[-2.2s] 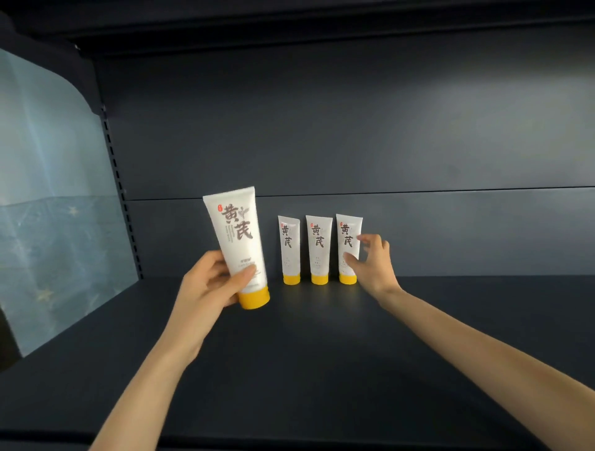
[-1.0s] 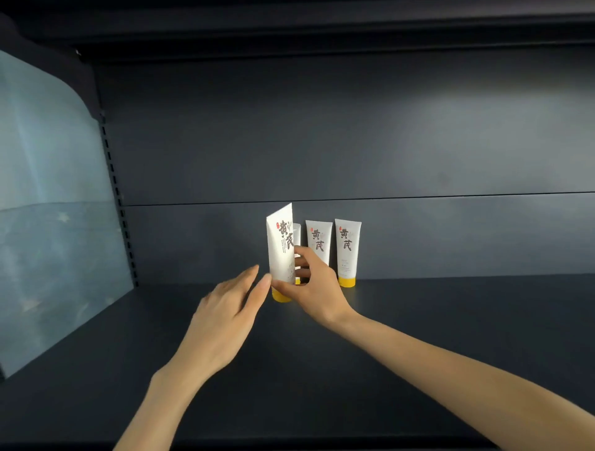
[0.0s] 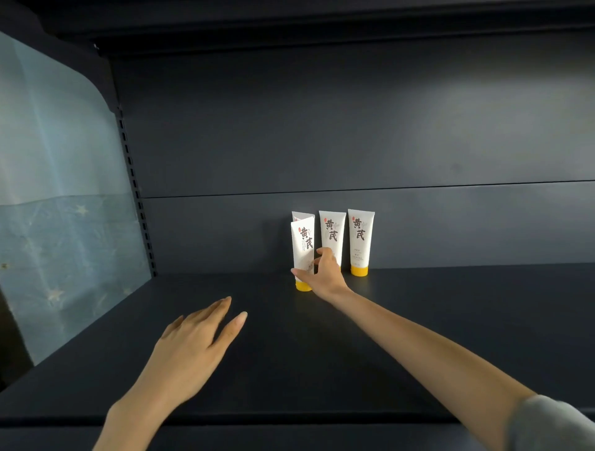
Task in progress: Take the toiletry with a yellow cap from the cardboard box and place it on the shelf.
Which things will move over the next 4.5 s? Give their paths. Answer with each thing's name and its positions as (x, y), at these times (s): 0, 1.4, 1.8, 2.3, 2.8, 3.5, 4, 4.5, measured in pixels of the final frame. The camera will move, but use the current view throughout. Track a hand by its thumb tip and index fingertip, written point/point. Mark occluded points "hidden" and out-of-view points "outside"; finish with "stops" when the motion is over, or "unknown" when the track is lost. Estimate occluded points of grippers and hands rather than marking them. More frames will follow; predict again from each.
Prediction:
left hand: (241, 316)/(232, 287) (575, 413)/(518, 339) outside outside outside outside outside outside
right hand: (294, 269)/(315, 251) outside outside unknown

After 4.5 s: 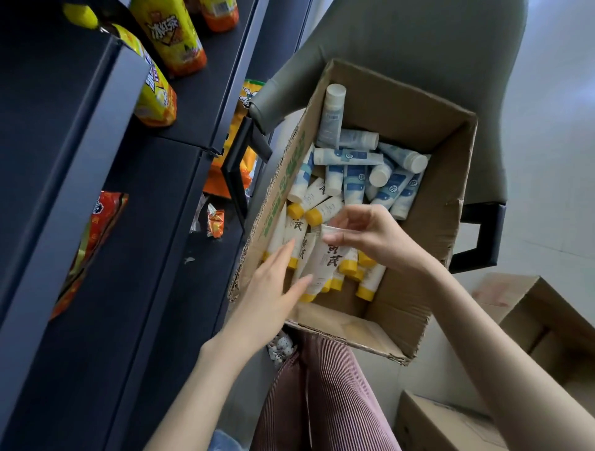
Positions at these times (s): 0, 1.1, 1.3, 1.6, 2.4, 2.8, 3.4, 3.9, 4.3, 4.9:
white tube with yellow cap: (323, 262) (243, 250) (238, 255) (209, 262) hidden hidden hidden hidden hidden hidden
white tube with yellow cap: hidden (327, 243) (327, 243) (325, 256) (3, 328) hidden hidden hidden hidden hidden
left hand: (312, 272)/(301, 228) (251, 262)/(246, 236) (246, 267)/(240, 240) (222, 274)/(213, 245) unknown
right hand: (322, 239)/(327, 236) (309, 265)/(329, 244) (315, 270)/(327, 243) (312, 262)/(329, 249) (42, 395)/outside unknown

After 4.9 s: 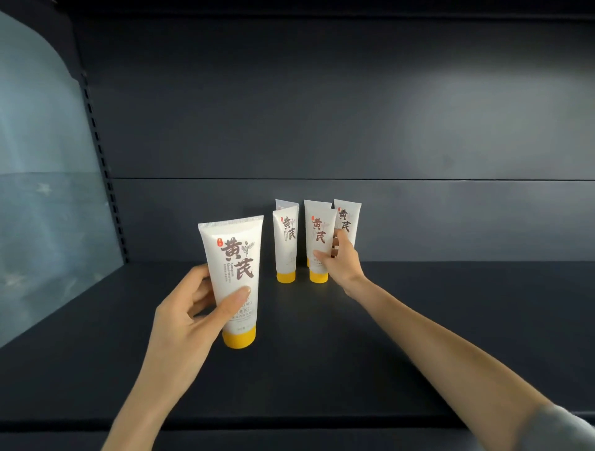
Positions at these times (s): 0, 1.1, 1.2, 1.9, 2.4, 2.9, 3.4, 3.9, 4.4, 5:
white tube with yellow cap: (235, 281) (287, 246) (301, 248) (333, 232) (346, 241) (344, 242) (344, 242) (344, 242) (344, 242) hidden
left hand: (245, 299)/(238, 266) (303, 262)/(290, 242) (316, 263)/(300, 244) (286, 300)/(281, 257) (238, 320)/(235, 287) (229, 322)/(225, 285) (229, 331)/(221, 283) (295, 374)/(281, 310) outside/(479, 378) outside
right hand: (316, 252)/(324, 234) (295, 295)/(304, 237) (304, 291)/(319, 232) (322, 255)/(338, 211) (337, 260)/(352, 237) (343, 259)/(361, 239) (412, 298)/(424, 267) (591, 416)/(586, 337) outside outside

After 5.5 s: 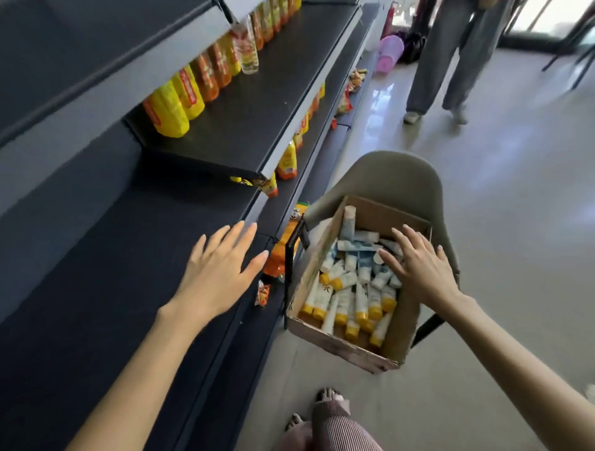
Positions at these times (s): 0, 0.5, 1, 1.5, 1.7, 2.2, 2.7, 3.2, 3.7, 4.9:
white tube with yellow cap: (331, 314) (331, 314) (331, 310) (334, 308) (337, 289) (322, 260) (309, 259) (311, 261) (301, 267) (76, 309)
white tube with yellow cap: (362, 303) (362, 303) (362, 303) (362, 303) (362, 303) (362, 303) (362, 303) (355, 300) (339, 300) (221, 222)
left hand: (262, 249)/(252, 216) (298, 256)/(292, 236) (305, 275)/(299, 256) (305, 279)/(300, 261) (315, 272)/(306, 255) (326, 260)/(325, 256) (313, 263)/(308, 261) (313, 264)/(309, 262) (304, 269)/(300, 266) (100, 315)/(89, 284)
right hand: (380, 252)/(394, 227) (360, 286)/(373, 276) (321, 317)/(342, 318) (332, 310)/(341, 314) (337, 293)/(338, 294) (327, 276)/(323, 268) (352, 302)/(362, 297) (342, 301)/(356, 303) (331, 302)/(341, 306) (214, 263)/(227, 206)

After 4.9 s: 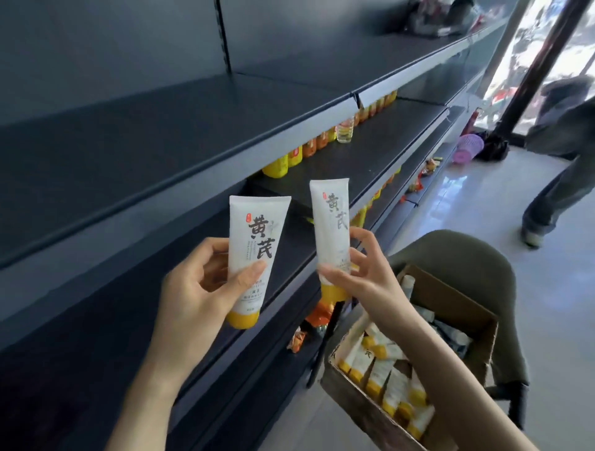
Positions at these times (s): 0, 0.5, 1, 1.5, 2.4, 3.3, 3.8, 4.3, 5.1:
white tube with yellow cap: (253, 260) (108, 291) hidden hidden hidden hidden hidden hidden outside
white tube with yellow cap: (332, 239) (301, 215) outside hidden hidden hidden hidden hidden hidden
left hand: (260, 270)/(252, 250) (136, 297)/(112, 255) unknown
right hand: (321, 267)/(334, 230) (294, 250)/(294, 197) outside/(22, 244) unknown

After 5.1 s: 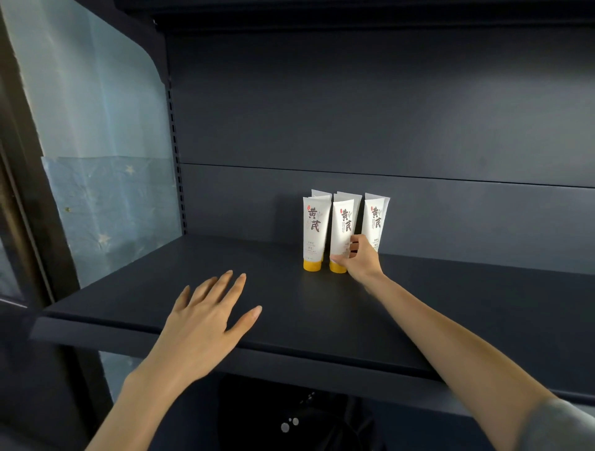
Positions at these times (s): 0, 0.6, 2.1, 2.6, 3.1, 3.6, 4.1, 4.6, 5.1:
left hand: (254, 310)/(244, 265) (244, 317)/(237, 274) outside outside outside outside outside outside outside
right hand: (331, 256)/(348, 240) (344, 249)/(360, 240) unknown

